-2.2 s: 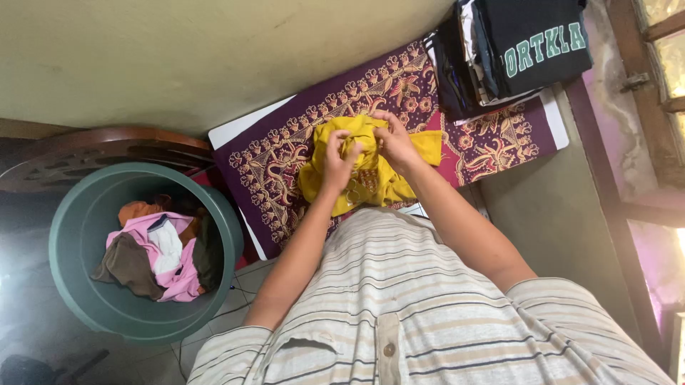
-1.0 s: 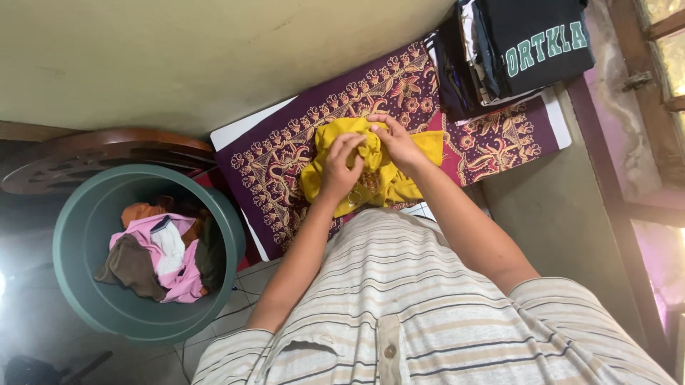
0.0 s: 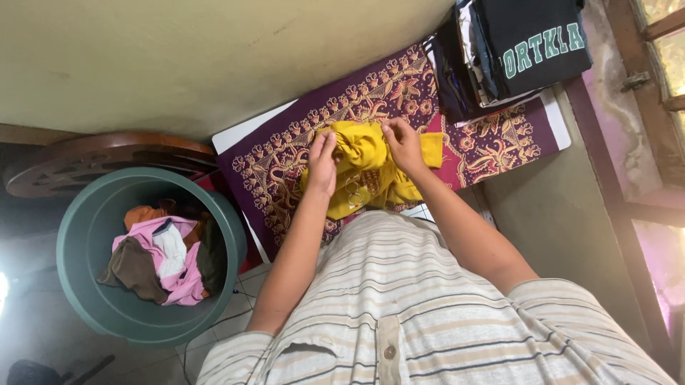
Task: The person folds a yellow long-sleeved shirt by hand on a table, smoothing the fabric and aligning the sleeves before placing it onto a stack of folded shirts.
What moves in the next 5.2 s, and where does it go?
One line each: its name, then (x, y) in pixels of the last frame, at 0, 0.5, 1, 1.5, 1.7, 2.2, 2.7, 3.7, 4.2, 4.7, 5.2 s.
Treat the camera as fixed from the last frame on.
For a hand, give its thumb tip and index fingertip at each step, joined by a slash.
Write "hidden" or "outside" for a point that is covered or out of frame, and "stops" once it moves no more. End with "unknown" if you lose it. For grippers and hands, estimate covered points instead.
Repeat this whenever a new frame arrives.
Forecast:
left hand: (333, 134)/(340, 140) (347, 138)/(349, 140) (348, 145)/(341, 128) (332, 169)/(334, 161) (327, 179)/(326, 173) (354, 139)/(352, 133) (322, 135)/(331, 139) (344, 139)/(348, 143) (357, 138)/(357, 140) (352, 138)/(349, 148) (350, 145)/(351, 148)
right hand: (385, 128)/(384, 130) (360, 146)/(367, 141) (375, 133)/(371, 135) (398, 117)/(394, 119) (411, 100)/(407, 104) (369, 134)/(365, 138) (385, 132)/(383, 132) (378, 134)/(376, 132) (381, 132)/(379, 131) (373, 142)/(373, 125) (377, 143)/(371, 126)

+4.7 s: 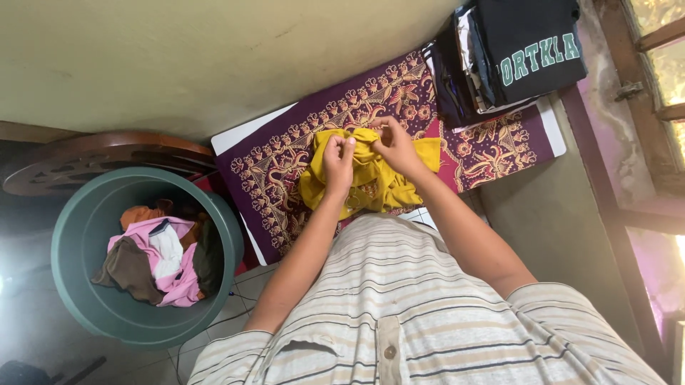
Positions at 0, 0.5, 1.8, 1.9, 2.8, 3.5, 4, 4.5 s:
right hand: (372, 142)/(372, 125) (376, 143)/(370, 127) (381, 148)/(376, 129) (381, 144)/(375, 128) (367, 151)/(369, 127) (373, 155)/(368, 134) (372, 160)/(365, 146) (383, 144)/(383, 140)

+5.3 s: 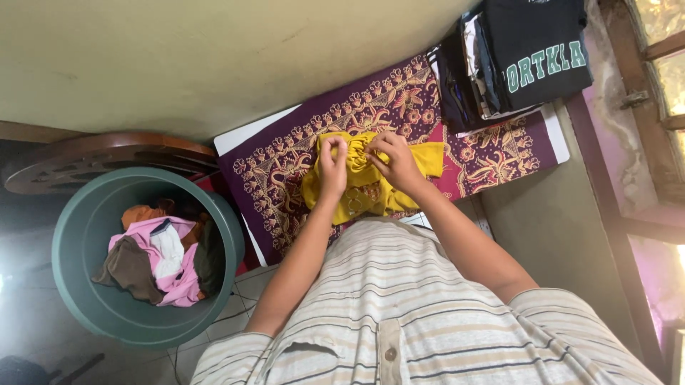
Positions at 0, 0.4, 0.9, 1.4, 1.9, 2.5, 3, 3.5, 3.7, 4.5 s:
yellow long-sleeved shirt: (364, 173) (367, 173) (366, 174) (369, 175) (367, 173) (375, 160) (367, 157) (370, 154) (375, 154) (374, 158)
left hand: (344, 142)/(344, 143) (343, 159)/(345, 160) (336, 167)/(331, 155) (373, 164)/(366, 151) (358, 154)/(353, 151) (360, 175)/(357, 161) (325, 132)/(324, 129) (355, 160)/(351, 143) (368, 161)/(366, 151) (351, 141)/(351, 140)
right hand: (369, 158)/(368, 151) (380, 139)/(383, 136) (389, 126)/(390, 124) (378, 142)/(380, 138) (374, 153)/(380, 143) (439, 106)/(442, 102) (396, 173)/(410, 148) (426, 160)/(435, 148) (442, 159)/(466, 146) (413, 156)/(413, 154)

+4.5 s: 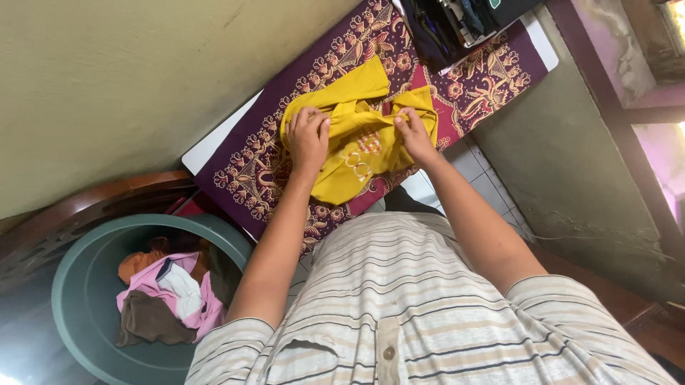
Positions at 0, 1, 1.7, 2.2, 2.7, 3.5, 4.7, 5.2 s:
yellow long-sleeved shirt: (355, 133) (345, 134) (348, 126) (364, 117) (364, 131) (351, 126) (354, 108) (347, 106)
left hand: (327, 122)/(326, 120) (318, 133)/(305, 117) (313, 131)/(305, 115) (342, 118)/(328, 100) (331, 145)/(313, 140) (300, 137)/(299, 136) (318, 115)/(305, 119) (297, 119)/(288, 120)
right hand: (397, 119)/(396, 117) (333, 179)/(327, 168) (357, 109)/(360, 106) (390, 79)/(385, 48) (321, 69)/(305, 67) (391, 36)/(397, 29) (386, 66)/(386, 60) (382, 59)/(379, 49)

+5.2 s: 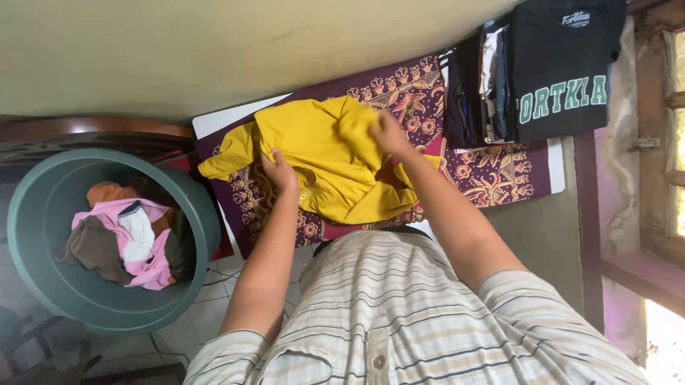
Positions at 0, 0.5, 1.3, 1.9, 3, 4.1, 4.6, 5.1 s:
yellow long-sleeved shirt: (324, 155) (330, 144) (332, 149) (301, 156) (313, 153) (318, 158) (315, 163) (316, 166)
left hand: (273, 150)/(266, 145) (252, 149)/(244, 161) (320, 186)/(323, 185) (258, 209)/(261, 205) (311, 194)/(296, 186) (280, 194)/(279, 192) (273, 200)/(272, 193) (258, 203)/(262, 205)
right hand: (370, 127)/(372, 117) (441, 92)/(443, 86) (395, 193)/(394, 176) (292, 206)/(292, 188) (345, 180)/(352, 176) (383, 176)/(389, 175) (370, 188)/(372, 192) (416, 184)/(416, 180)

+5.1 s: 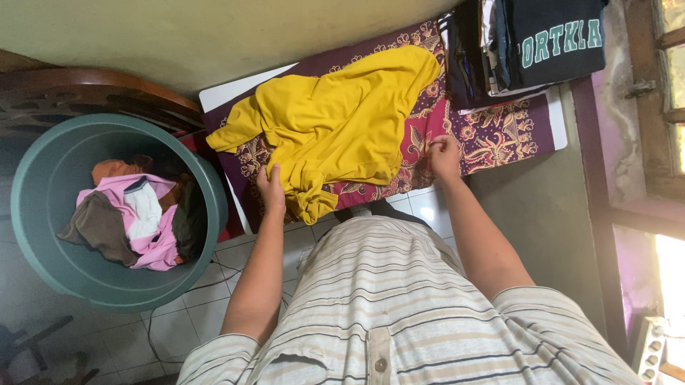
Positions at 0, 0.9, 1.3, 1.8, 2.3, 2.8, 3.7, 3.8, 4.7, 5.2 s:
yellow long-sleeved shirt: (334, 124) (338, 129) (337, 126) (337, 129) (350, 132) (361, 129) (384, 106) (382, 105) (385, 100) (387, 96)
left hand: (275, 163)/(279, 166) (281, 173)/(280, 178) (282, 174)/(279, 174) (297, 188)/(289, 188) (290, 179)/(278, 172) (320, 150)/(314, 138) (419, 36)/(416, 27) (420, 40)/(417, 30) (429, 36)/(427, 33) (399, 47)/(392, 37)
right hand: (434, 143)/(434, 139) (446, 148)/(442, 150) (431, 148)/(438, 141) (404, 164)/(409, 158) (451, 180)/(458, 176) (444, 159)/(457, 153) (426, 74)/(429, 72) (421, 86)/(424, 80) (434, 50)/(432, 47) (475, 19)/(480, 11)

